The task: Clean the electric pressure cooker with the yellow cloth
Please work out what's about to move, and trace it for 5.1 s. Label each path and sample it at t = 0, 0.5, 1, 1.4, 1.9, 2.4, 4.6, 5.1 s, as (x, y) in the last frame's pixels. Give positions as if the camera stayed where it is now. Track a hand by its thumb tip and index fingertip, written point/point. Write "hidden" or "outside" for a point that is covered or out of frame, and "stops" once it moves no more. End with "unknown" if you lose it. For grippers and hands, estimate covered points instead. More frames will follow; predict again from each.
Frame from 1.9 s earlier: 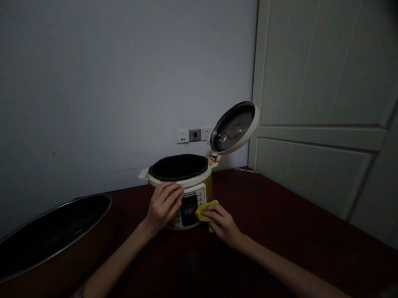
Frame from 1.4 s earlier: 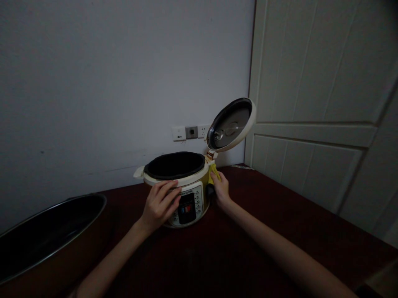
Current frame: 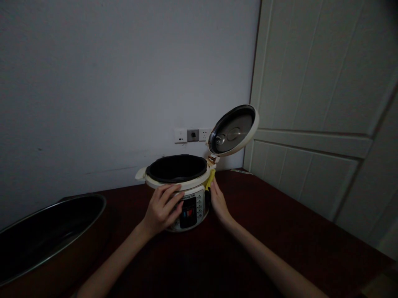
yellow cloth with black trim: (210, 181) (209, 190) (210, 193) (210, 194) (211, 194) (210, 190) (207, 212) (212, 194)
left hand: (179, 202)/(186, 195) (179, 202)/(185, 195) (179, 202)/(185, 194) (179, 202)/(186, 194) (179, 202)/(186, 194) (178, 203)/(185, 195) (179, 206)/(187, 195) (176, 213)/(184, 197)
right hand: (212, 184)/(210, 176) (211, 189)/(211, 180) (210, 191)/(211, 183) (209, 195)/(211, 185) (208, 195)/(211, 186) (208, 193)/(211, 183) (209, 197)/(200, 199) (210, 196)/(210, 187)

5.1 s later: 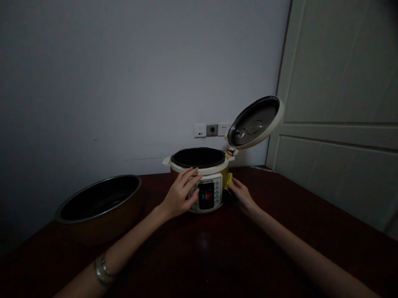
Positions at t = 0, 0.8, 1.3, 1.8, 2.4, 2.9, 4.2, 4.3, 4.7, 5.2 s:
yellow cloth with black trim: (229, 183) (200, 219) (163, 179) (172, 186) (180, 184) (178, 179) (178, 178) (177, 176) (179, 191) (182, 203)
left hand: (196, 190)/(203, 178) (195, 209)/(196, 208) (164, 179)/(162, 180) (169, 184)/(171, 181) (181, 193)/(179, 187) (179, 189)/(177, 180) (184, 190)/(175, 173) (184, 186)/(174, 171) (180, 187)/(171, 182) (178, 192)/(186, 192)
right hand: (226, 184)/(227, 177) (204, 208)/(197, 199) (220, 192)/(213, 189) (228, 192)/(222, 188) (217, 178)/(215, 159) unknown

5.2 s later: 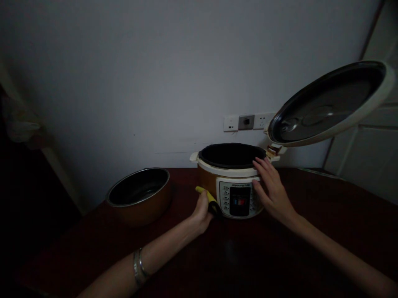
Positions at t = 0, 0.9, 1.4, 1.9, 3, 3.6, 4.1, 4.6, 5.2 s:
yellow cloth with black trim: (210, 202) (218, 222) (236, 241) (275, 229) (247, 227) (233, 228) (231, 228) (221, 224) (254, 222)
left hand: (206, 190)/(214, 191) (210, 212)/(217, 210) (226, 228)/(238, 233) (213, 205)/(216, 210) (218, 187)/(226, 179) (219, 185)/(227, 180) stops
right hand: (254, 181)/(253, 162) (264, 216)/(259, 213) (241, 229)/(238, 229) (278, 223)/(278, 224) (249, 223)/(246, 221) (233, 223)/(229, 218) (232, 226)/(231, 220) (223, 222)/(220, 216) (257, 220)/(253, 218)

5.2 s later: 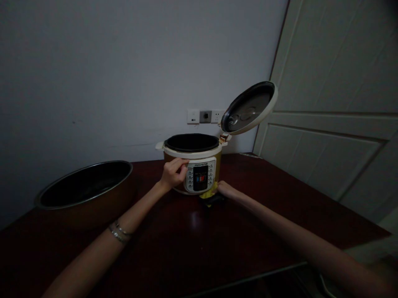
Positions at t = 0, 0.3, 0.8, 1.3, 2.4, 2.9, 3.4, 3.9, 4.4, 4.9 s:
yellow cloth with black trim: (211, 195) (217, 188) (223, 162) (221, 166) (220, 163) (217, 174) (205, 157) (199, 159) (192, 166) (203, 168)
left hand: (184, 165)/(190, 164) (184, 165)/(190, 164) (184, 164)/(190, 163) (184, 164)/(190, 163) (183, 164)/(190, 163) (183, 164)/(189, 163) (169, 154)/(174, 151) (166, 155)/(174, 151) (173, 161)/(179, 164) (175, 161)/(183, 158)
right hand: (213, 192)/(211, 191) (220, 187)/(218, 187) (222, 160)/(221, 154) (224, 160)/(218, 157) (219, 157)/(220, 152) (216, 169)/(216, 162) (205, 172)/(197, 162) (196, 171)/(188, 166) (187, 179)/(179, 177) (204, 179)/(195, 177)

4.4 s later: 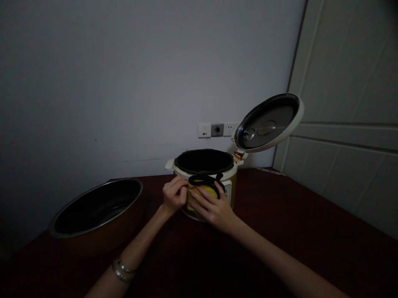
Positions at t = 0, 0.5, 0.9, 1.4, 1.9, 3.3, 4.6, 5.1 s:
yellow cloth with black trim: (204, 190) (217, 194) (221, 213) (227, 208) (234, 201) (217, 220) (222, 215) (227, 209)
left hand: (183, 185)/(190, 188) (185, 185)/(194, 182) (191, 186)/(202, 172) (194, 187)/(200, 172) (194, 186)/(200, 172) (206, 214)/(217, 206) (215, 221)/(230, 214) (225, 225)/(234, 217)
right hand: (199, 207)/(190, 203) (218, 207)/(207, 204) (223, 225)/(214, 225) (233, 218)/(224, 212) (237, 203)/(234, 200) (224, 230)/(213, 212) (235, 176)/(224, 164) (239, 172)/(225, 165)

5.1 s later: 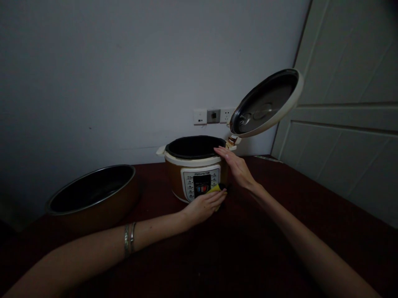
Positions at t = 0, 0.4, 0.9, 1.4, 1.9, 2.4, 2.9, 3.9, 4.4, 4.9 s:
yellow cloth with black trim: (217, 193) (211, 186) (204, 189) (201, 202) (214, 194) (210, 166) (222, 149) (196, 192) (221, 186) (187, 202)
left hand: (213, 207)/(223, 201) (207, 196)/(219, 186) (195, 198)/(209, 190) (190, 211)/(205, 211) (209, 209)/(219, 204) (200, 170)/(204, 166) (219, 149)/(216, 156) (193, 209)/(202, 206) (224, 205)/(228, 197) (182, 215)/(193, 215)
right hand: (226, 156)/(213, 149) (225, 157)/(213, 149) (227, 171)/(220, 157) (228, 168)/(220, 157) (229, 164)/(220, 158) (230, 167)/(221, 158) (230, 166)/(221, 159) (230, 170)/(220, 159) (232, 167)/(220, 159) (232, 166)/(220, 159)

